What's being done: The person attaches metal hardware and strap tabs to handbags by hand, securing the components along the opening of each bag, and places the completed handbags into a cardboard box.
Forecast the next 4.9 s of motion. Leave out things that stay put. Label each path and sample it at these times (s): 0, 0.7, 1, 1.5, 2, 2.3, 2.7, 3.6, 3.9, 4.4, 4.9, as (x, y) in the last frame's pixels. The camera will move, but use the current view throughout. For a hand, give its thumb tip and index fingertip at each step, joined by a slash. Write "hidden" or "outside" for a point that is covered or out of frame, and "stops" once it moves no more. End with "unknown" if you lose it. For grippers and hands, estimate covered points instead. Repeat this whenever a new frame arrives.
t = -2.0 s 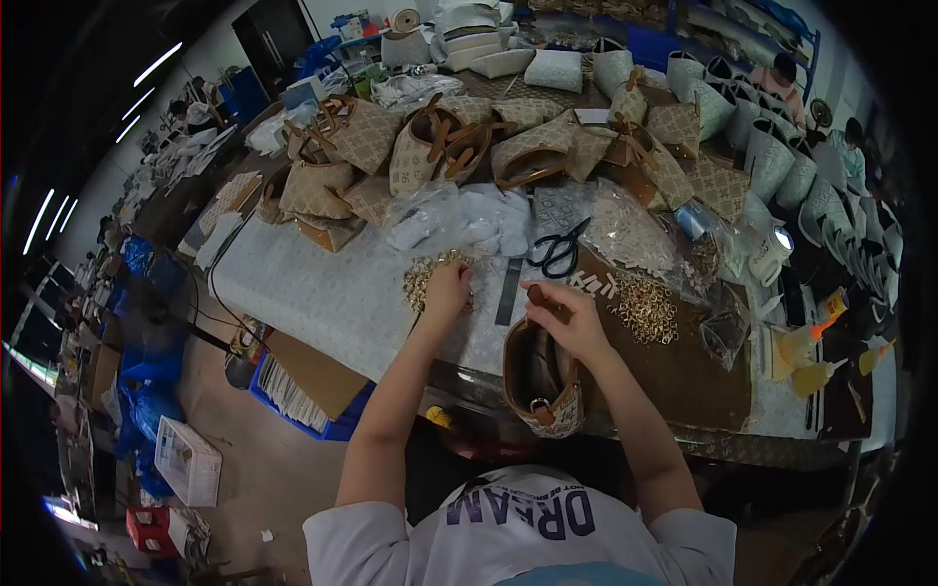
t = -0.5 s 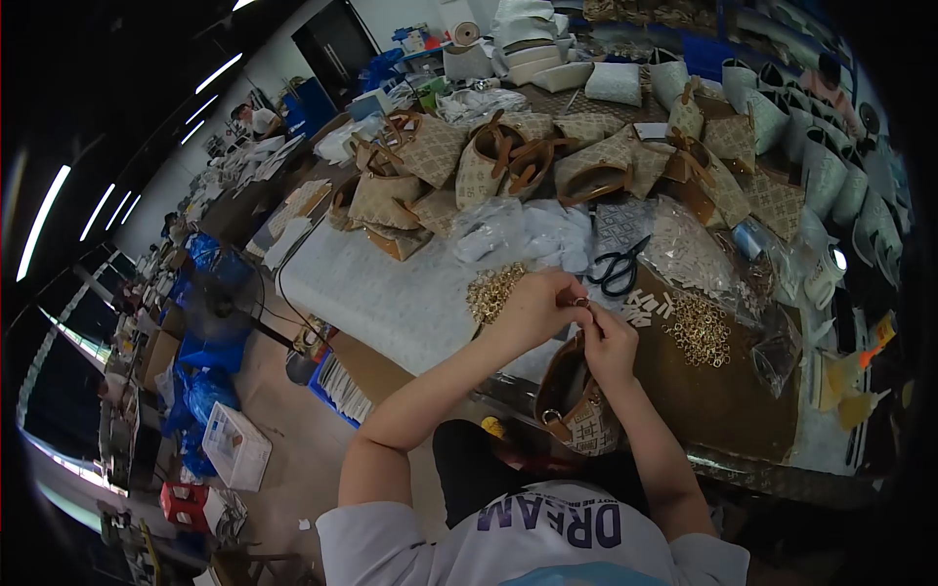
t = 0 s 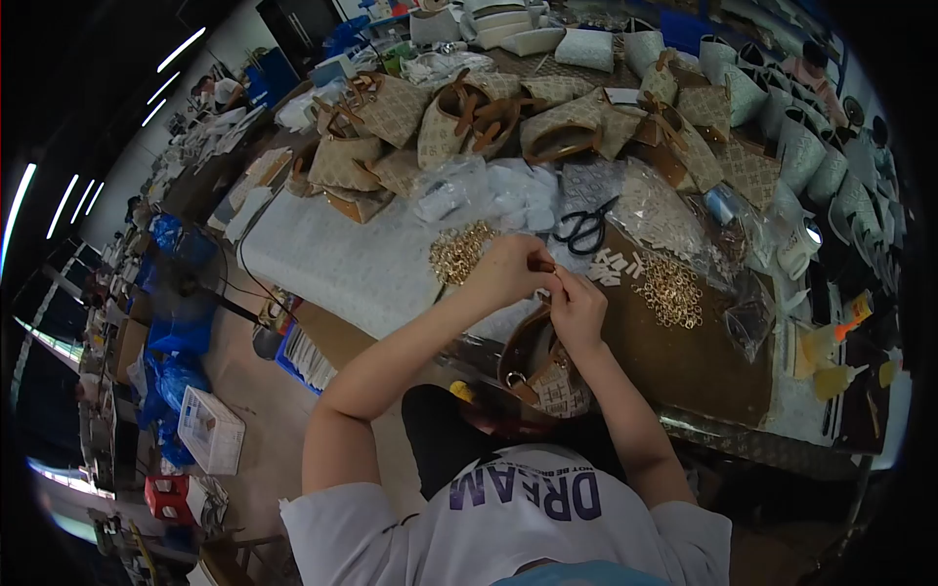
beige patterned handbag with tan trim: (545, 366) (563, 363) (564, 360) (553, 364) (543, 357) (542, 355) (540, 356) (535, 370) (540, 371) (549, 374) (551, 374)
gold metal D-ring: (560, 266) (576, 277) (572, 278) (555, 281) (551, 280) (548, 276) (552, 277) (543, 276) stops
left hand: (552, 283)/(544, 270) (576, 319)/(572, 291) (561, 301)/(556, 287) (544, 289)/(537, 280) (543, 271)/(554, 272) (548, 269)/(557, 270) (546, 274)/(559, 272) (540, 284)/(542, 270) (545, 287)/(544, 267) (545, 300)/(542, 275) (549, 292)/(546, 278)
right hand: (554, 277)/(556, 266) (587, 282)/(586, 274) (583, 286)/(580, 277) (572, 282)/(566, 278) (564, 280)/(566, 281) (564, 281)/(565, 283) (564, 277)/(563, 281) (551, 286)/(551, 285) stops

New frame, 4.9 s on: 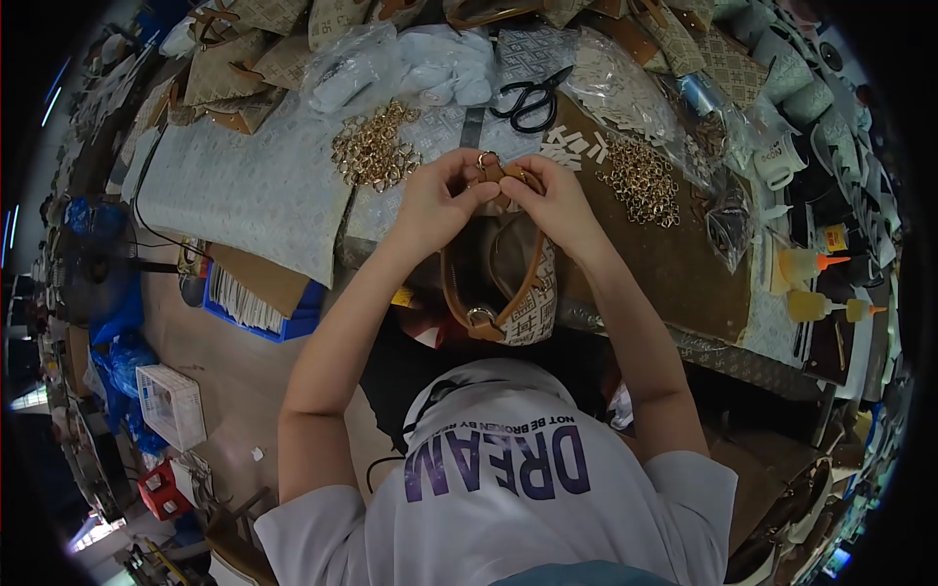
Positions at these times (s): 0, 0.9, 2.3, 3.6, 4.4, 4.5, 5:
beige patterned handbag with tan trim: (500, 278) (507, 279) (733, 574) hidden hidden hidden hidden
beige patterned handbag with tan trim: (676, 44) (676, 44) (676, 44) (559, 259) (526, 237) (521, 242) (493, 248)
left hand: (496, 187)/(490, 167) (497, 197)/(486, 179) (769, 214)/(768, 208) (519, 211)/(535, 200) (389, 121)/(385, 114) (399, 109)/(400, 105) (481, 111)/(481, 108)
right hand: (501, 183)/(501, 173) (499, 209)/(499, 191) outside (557, 154)/(545, 104) (519, 133)/(516, 110) (501, 132)/(493, 114) (492, 127)/(490, 100)

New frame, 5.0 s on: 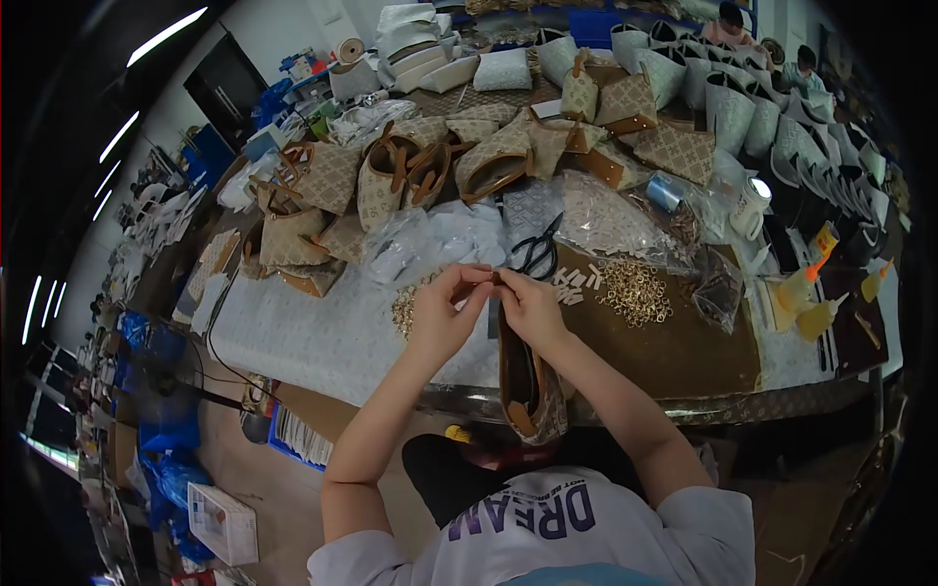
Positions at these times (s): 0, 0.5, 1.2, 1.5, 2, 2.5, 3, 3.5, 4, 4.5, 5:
beige patterned handbag with tan trim: (529, 378) (520, 383) (527, 396) (523, 395) (523, 396) (526, 397) (528, 396) (526, 398) (527, 398) (535, 403) (547, 371)
gold metal D-ring: (491, 277) (483, 290) (496, 323) (497, 322) (499, 317) (499, 319) (502, 314) (506, 316) (506, 326) hidden hidden
left hand: (489, 283)/(490, 280) (496, 297)/(483, 275) (483, 318)/(494, 312) (490, 320)/(501, 316) (500, 325)/(504, 318) (499, 324)/(499, 314) (514, 342)/(507, 329) (514, 341)/(511, 343) (514, 336)/(511, 335) (517, 345)/(523, 326) (530, 337)/(541, 304)
right hand: (501, 289)/(496, 271) (498, 298)/(497, 264) (508, 313)/(513, 319) (507, 316)/(512, 323) (512, 315)/(518, 325) (512, 319)/(517, 327) (515, 329)/(517, 327) (517, 330)/(524, 327) (518, 350)/(524, 335) (518, 351)/(517, 335) (592, 284)/(567, 270)

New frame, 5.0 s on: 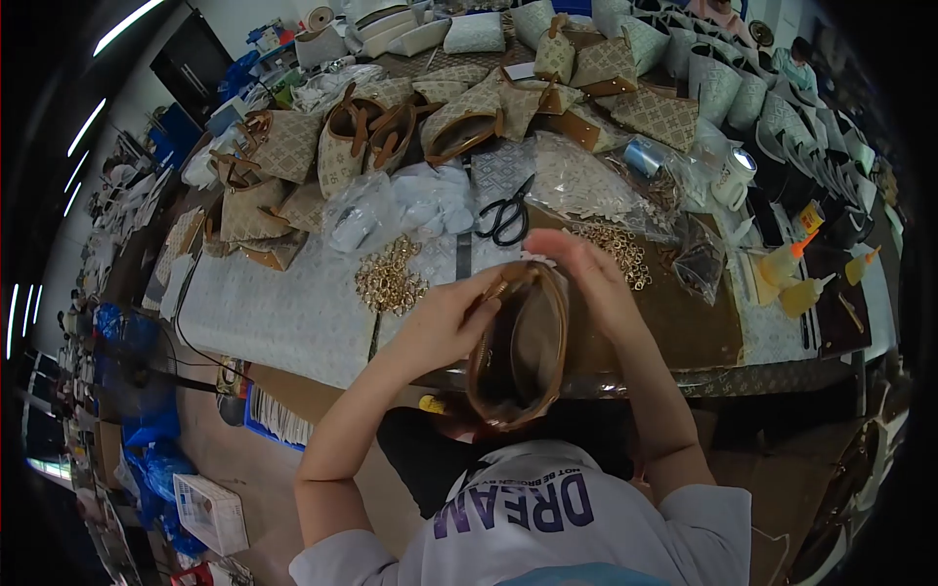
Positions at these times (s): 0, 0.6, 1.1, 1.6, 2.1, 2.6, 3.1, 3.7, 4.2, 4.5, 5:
beige patterned handbag with tan trim: (517, 346) (520, 358) (523, 360) (522, 340) (523, 321) (501, 323) (507, 337) (506, 347) (501, 355) (507, 357) (514, 359)
clear plastic bag: (359, 217) (359, 217) (359, 217) (359, 217) (359, 217) (357, 192) (355, 173) (353, 186) stops
gold metal D-ring: hidden (522, 380) (525, 393) (547, 368) (564, 365) (535, 371) (538, 386) (520, 390) (468, 384) stops
gold metal D-ring: hidden hidden hidden hidden hidden hidden hidden hidden (432, 249) (460, 263) (465, 263)
left hand: (498, 308)/(511, 271) (499, 307)/(484, 284) (483, 296)/(483, 290) (448, 263)/(450, 256) (376, 190)/(328, 167) (335, 207)/(318, 185) (341, 161)/(347, 162) (404, 244)/(403, 241) (423, 243)/(431, 237) (451, 258)/(454, 249) (455, 258)/(459, 246)
right hand: (567, 250)/(539, 233) (516, 305)/(511, 279) (512, 292)/(511, 282) (518, 265)/(497, 255) (530, 256)/(511, 246) (501, 274)/(493, 254) (500, 272)/(492, 253) (487, 275)/(485, 254) (470, 272)/(470, 257) (473, 274)/(480, 259) (476, 274)/(482, 265)

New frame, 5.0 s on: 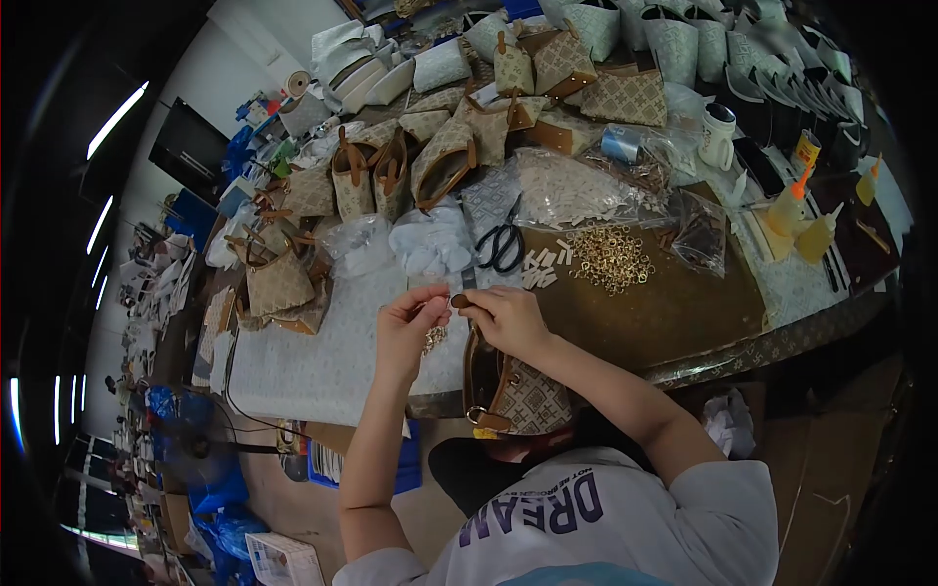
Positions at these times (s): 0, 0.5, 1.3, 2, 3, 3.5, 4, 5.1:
beige patterned handbag with tan trim: (516, 381) (518, 386) (515, 387) (513, 388) (510, 389) (512, 392) stops
gold metal D-ring: (476, 415) (476, 415) (494, 420) (497, 433) (496, 433) (494, 432) (496, 433) (498, 443)
gold metal D-ring: (451, 303) (464, 309) (482, 318) (473, 331) (472, 328) (467, 324) (466, 325) (476, 325)
left hand: (441, 301)/(444, 289) (470, 306)/(467, 292) (488, 338)/(470, 322) (456, 325)/(469, 329) (456, 327)/(471, 315) (467, 331)/(465, 323) (465, 332)/(462, 320) (484, 334)/(474, 337)
right hand: (465, 311)/(469, 301) (473, 312)/(473, 302) (495, 313)/(495, 313) (484, 326)/(486, 324) (484, 324)/(481, 325) (483, 321)/(483, 326) (478, 333)/(478, 330) (482, 350)/(487, 335)

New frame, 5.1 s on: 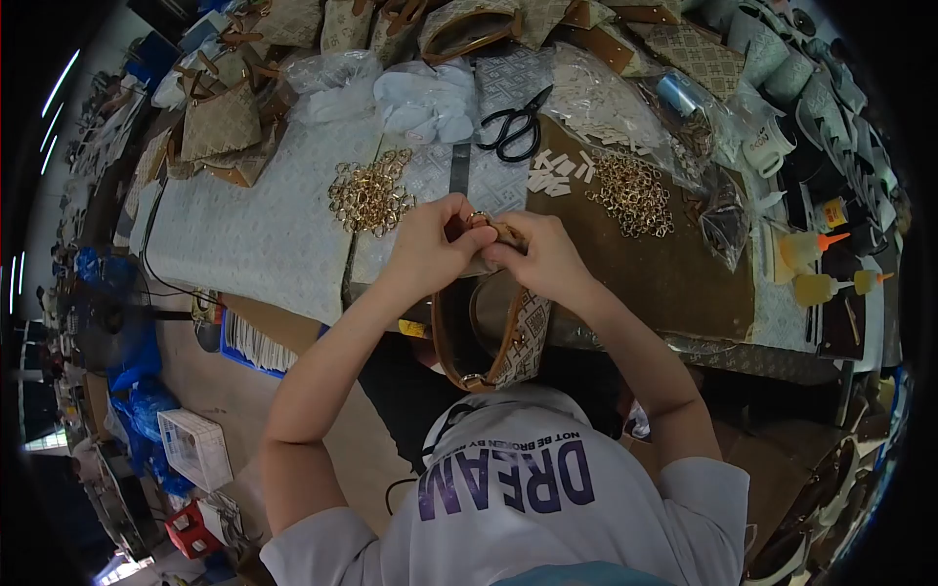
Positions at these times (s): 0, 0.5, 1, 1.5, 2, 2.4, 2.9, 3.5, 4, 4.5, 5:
beige patterned handbag with tan trim: (491, 322) (490, 323) (519, 297) (572, 292) hidden (829, 520) hidden hidden hidden hidden hidden
beige patterned handbag with tan trim: (471, 28) (471, 28) (471, 28) (471, 28) (491, 74) (510, 125) (537, 208) (522, 286) (514, 270) (498, 278) (497, 277)
gold metal D-ring: (472, 381) (490, 299) (510, 206) (628, 225) hidden hidden hidden hidden hidden hidden hidden
gold metal D-ring: (479, 218) (505, 266) (531, 319) (557, 374) hidden hidden hidden hidden hidden hidden hidden
gold metal D-ring: hidden hidden hidden hidden hidden hidden hidden hidden (412, 154) (463, 153) (475, 179)
left hand: (485, 233)/(469, 233) (500, 333)/(517, 317) (486, 264)/(489, 224) (422, 181)/(428, 173) (599, 74)/(603, 67) (556, 25)/(562, 16) (472, 236)/(506, 249) (389, 192)/(387, 186) (400, 154)/(409, 141) (472, 169)/(462, 144) (476, 186)/(470, 162)
right hand: (482, 254)/(489, 236) (507, 194)/(464, 169) (517, 216)/(487, 189) (628, 229)/(622, 206) unknown

